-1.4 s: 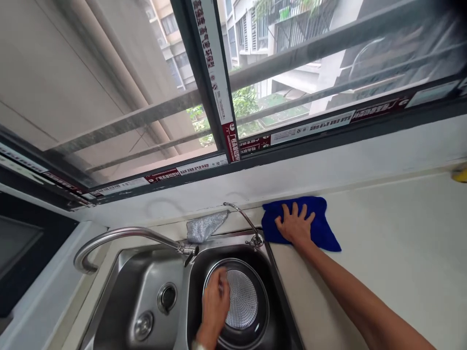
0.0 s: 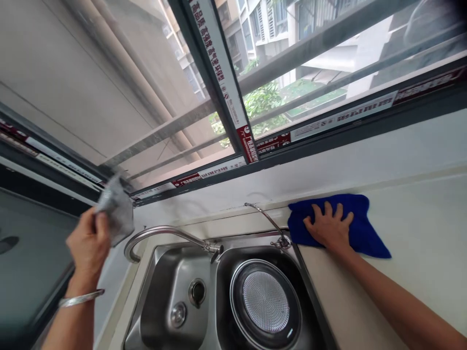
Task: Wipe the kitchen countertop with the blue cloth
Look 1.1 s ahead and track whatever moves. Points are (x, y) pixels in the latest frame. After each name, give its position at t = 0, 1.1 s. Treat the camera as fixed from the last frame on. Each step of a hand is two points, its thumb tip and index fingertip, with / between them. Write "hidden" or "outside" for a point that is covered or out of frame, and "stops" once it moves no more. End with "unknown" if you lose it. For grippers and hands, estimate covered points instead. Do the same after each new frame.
left hand: (108, 216)/(105, 209) (221, 267)/(221, 264)

